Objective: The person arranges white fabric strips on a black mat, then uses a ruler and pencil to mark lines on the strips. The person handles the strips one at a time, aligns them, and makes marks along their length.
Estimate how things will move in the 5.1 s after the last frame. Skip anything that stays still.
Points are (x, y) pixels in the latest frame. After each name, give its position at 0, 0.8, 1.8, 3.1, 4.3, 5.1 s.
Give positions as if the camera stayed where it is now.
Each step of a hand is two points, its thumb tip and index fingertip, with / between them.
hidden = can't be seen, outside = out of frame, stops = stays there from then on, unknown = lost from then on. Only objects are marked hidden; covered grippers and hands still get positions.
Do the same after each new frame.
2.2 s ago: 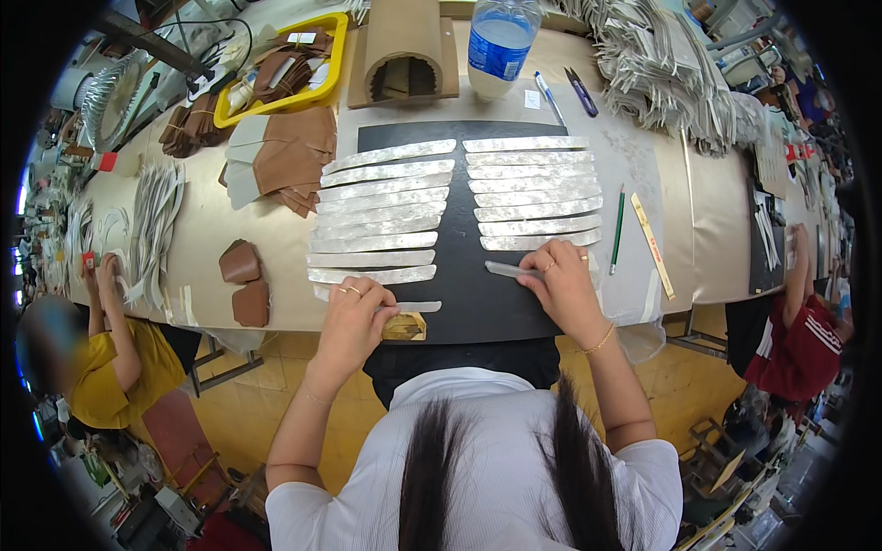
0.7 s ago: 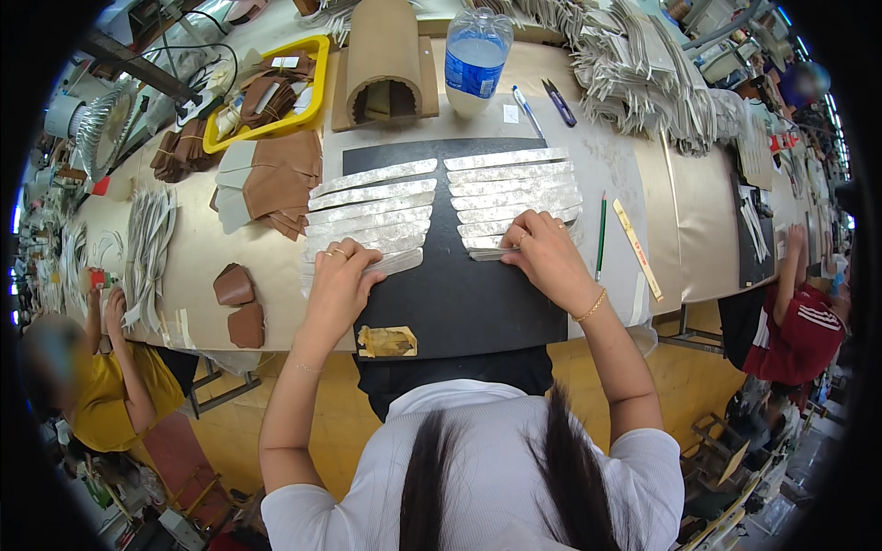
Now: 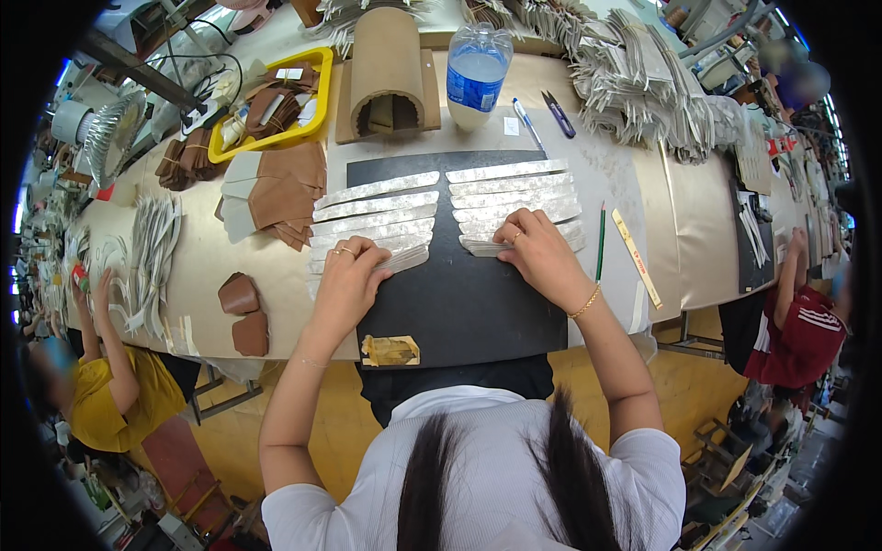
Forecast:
bundle of white fabric strips: (375, 262) (377, 250) (375, 247) (379, 225) stops
stack of white fabric strips: (510, 247) (515, 252) (512, 221) (514, 200) (507, 183) (506, 175)
left hand: (386, 272)/(383, 256) (387, 260)/(390, 241) (393, 259)/(392, 238) (399, 237)/(402, 214) (402, 239)/(400, 212) (400, 218)/(391, 198)
right hand: (503, 254)/(501, 239) (495, 262)/(495, 247) (493, 240)/(493, 213) (490, 221)/(489, 192) (479, 202)/(480, 173) (478, 195)/(485, 168)

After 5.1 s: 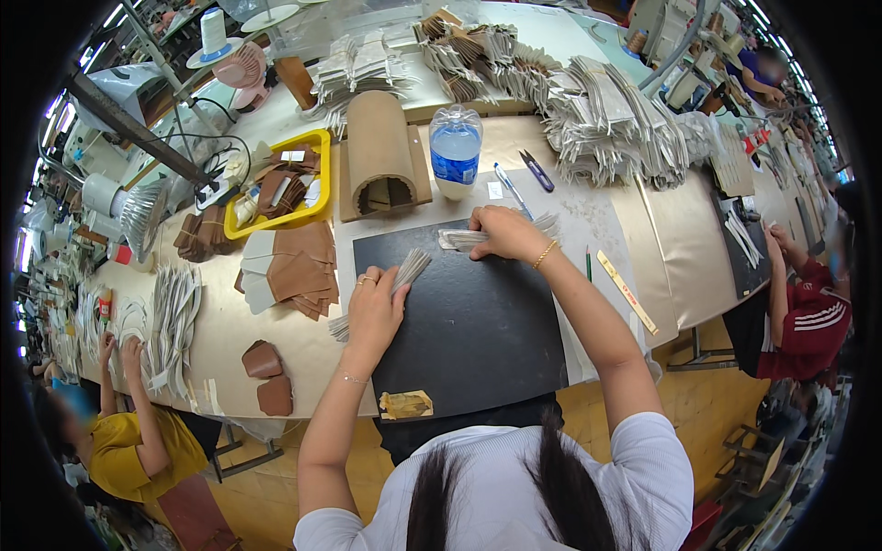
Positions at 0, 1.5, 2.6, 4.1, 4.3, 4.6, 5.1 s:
bundle of white fabric strips: (383, 293) (393, 291) (440, 282) (407, 310) (400, 314) (402, 312) (422, 308)
stack of white fabric strips: (496, 236) (492, 272) hidden hidden hidden hidden hidden
rubber band: (550, 244) (550, 244) (550, 244) (550, 244) (545, 248) (567, 242) (500, 278)
left hand: (405, 286)/(395, 268) (407, 288)/(395, 273) (434, 296)/(423, 265) (435, 319)/(419, 284) (430, 320)/(416, 287) (427, 320)/(417, 290) (420, 300)/(439, 285)
right hand: (473, 257)/(477, 231) (473, 288)/(473, 269) (451, 305)/(449, 278) (549, 239)/(555, 230) (550, 237)/(558, 235) (561, 231)/(560, 225) (482, 283)/(495, 260)

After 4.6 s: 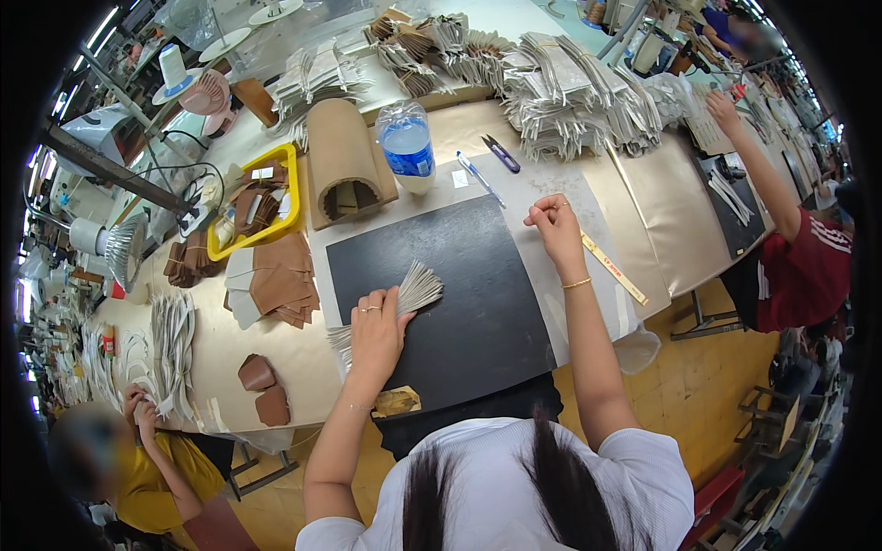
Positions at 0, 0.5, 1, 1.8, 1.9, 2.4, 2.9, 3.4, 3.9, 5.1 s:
bundle of white fabric strips: (386, 311) (401, 305) (408, 353) (442, 303) (446, 315) (432, 315) (496, 265) (580, 167) stops
rubber band: (537, 220) (463, 264) (444, 308) (453, 281) hidden hidden hidden hidden hidden hidden
bunch of white fabric strips: hidden hidden hidden hidden hidden hidden hidden hidden (637, 106) (484, 253)
left hand: (408, 315)/(394, 287) (389, 296)/(410, 279) (408, 313)/(412, 303) (413, 323)/(404, 288) (419, 338)/(414, 305) (426, 327)/(411, 301) (443, 322)/(422, 291) (448, 326)/(440, 302) (448, 326)/(442, 310) (462, 298)/(451, 261)
right hand: (533, 211)/(532, 205) (450, 272)/(462, 248) (421, 367)/(409, 334) (421, 321)/(424, 250) (422, 334)/(417, 273) (440, 334)/(434, 272) (519, 281)/(509, 246) (583, 181)/(575, 159) (617, 115)/(621, 108) (501, 268)/(499, 234)

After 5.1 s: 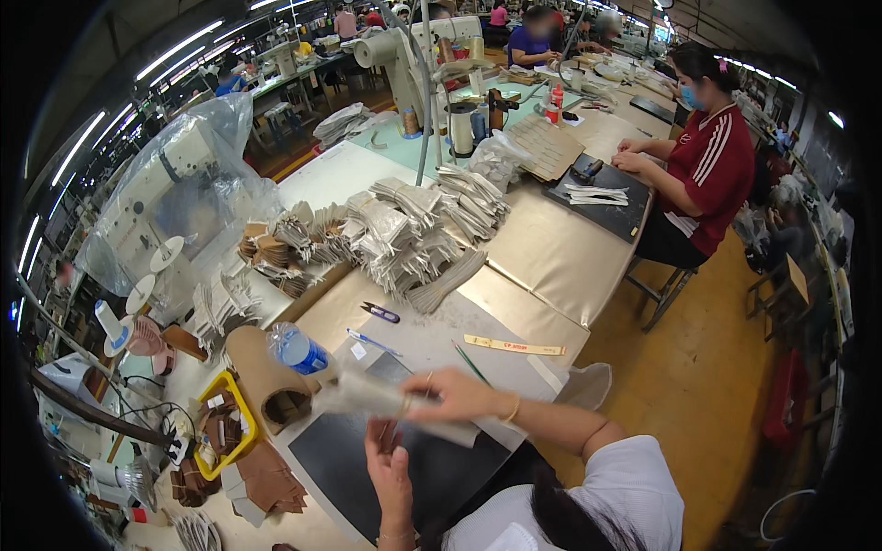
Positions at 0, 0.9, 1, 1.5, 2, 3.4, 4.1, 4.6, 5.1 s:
bunch of white fabric strips: (393, 405) (386, 484) (389, 486) (394, 496) (404, 500) (393, 485) (375, 484) (371, 493) (378, 493)
rubber band: hidden hidden hidden (394, 489) (405, 457) (401, 338) (393, 342) stops
white fabric strip: hidden hidden hidden hidden hidden hidden (396, 453) (393, 370) (385, 369)
left hand: (396, 444)/(378, 420) (374, 474)/(389, 467) (375, 476)/(392, 470) (379, 489)/(402, 483) (407, 508)/(409, 487) (389, 482)/(398, 465) (379, 478)/(376, 469) (376, 486)/(372, 474) (372, 489)/(385, 477)
right hand: (410, 411)/(398, 384) (396, 479)/(395, 472) (397, 477)/(395, 469) (405, 494)/(402, 486) (409, 460)/(409, 457) (407, 336)/(413, 320) (395, 436)/(398, 433) (389, 366)/(392, 362) (369, 442)/(365, 431)

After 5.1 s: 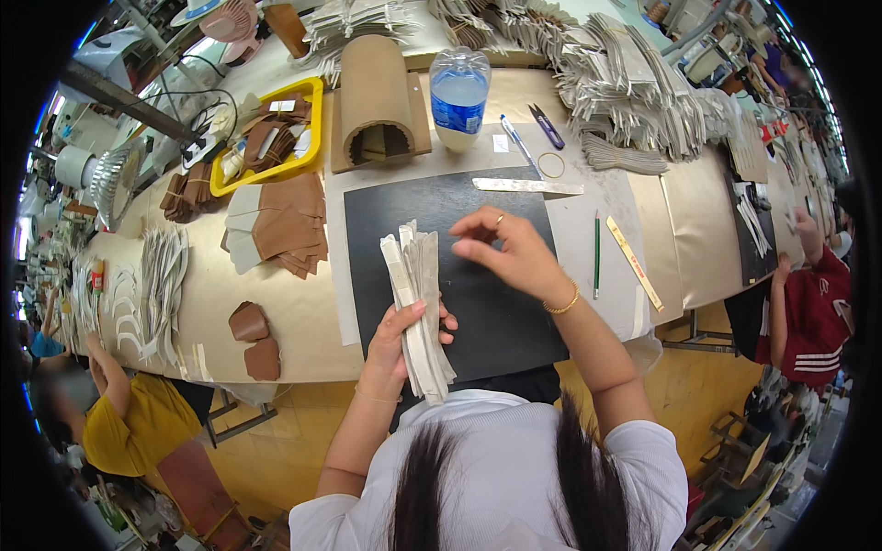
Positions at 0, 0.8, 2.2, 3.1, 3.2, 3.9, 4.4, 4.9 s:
bunch of white fabric strips: (418, 309) (424, 305) (408, 302) (412, 310) (408, 312) (409, 312) (407, 309) (344, 320)
white fabric strip: hidden (460, 279) (531, 200) (523, 194) stops
white fabric strip: hidden hidden hidden (447, 317) (499, 298) (525, 210) stops
white fabric strip: hidden hidden hidden hidden hidden hidden (434, 288) (501, 246)
left hand: (418, 302)/(435, 294) (445, 308)/(444, 294) (423, 293)/(421, 283) (427, 302)/(437, 292) (422, 302)/(431, 292) (421, 305)/(430, 293) (440, 308)/(436, 293) (363, 311)/(357, 304)
right hand: (457, 248)/(458, 232) (443, 291)/(462, 290) (551, 214)/(551, 206) (455, 280)/(464, 272) (508, 257)/(521, 249) (513, 206)/(518, 199) (435, 295)/(446, 292) (505, 232)/(524, 183)

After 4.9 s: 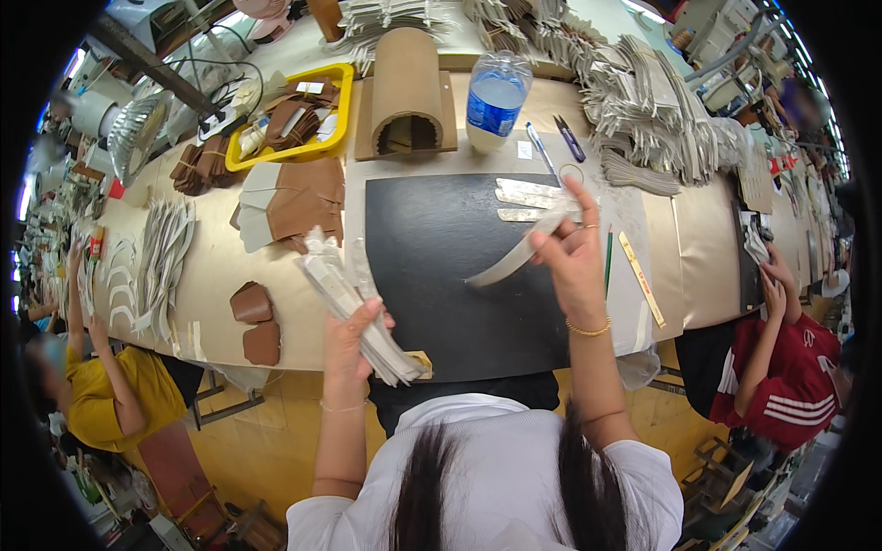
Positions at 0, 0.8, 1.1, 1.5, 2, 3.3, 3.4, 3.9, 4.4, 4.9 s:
bunch of white fabric strips: (356, 309) (341, 316) (382, 306) (394, 311) (403, 309) (409, 309) (408, 309) (350, 317) (390, 307) (308, 305)
white fabric strip: (526, 248) (384, 218) (392, 214) stops
white fabric strip: hidden (372, 310) (438, 293) (546, 244) (551, 227) stops
white fabric strip: hidden hidden hidden hidden hidden (436, 296) (440, 290) (562, 250) (562, 241) (562, 241)
white fabric strip: hidden hidden hidden hidden hidden hidden hidden hidden (422, 307) (411, 279)
left hand: (377, 300)/(370, 294) (368, 314)/(359, 302) (405, 303)/(401, 292) (396, 293)/(415, 289) (418, 300)/(428, 293) (425, 309)/(436, 305) (417, 297)/(430, 294) (359, 301)/(362, 295) (428, 319)/(412, 303) (334, 309)/(333, 304)
right hand: (530, 235)/(551, 190) (413, 240)/(419, 226) (436, 305)/(438, 297) (552, 238)/(554, 235) (541, 221)/(553, 219) (441, 286)/(451, 263) (441, 288)/(452, 270) (547, 248)/(558, 250) (478, 266)/(487, 251) (468, 257)/(466, 258)

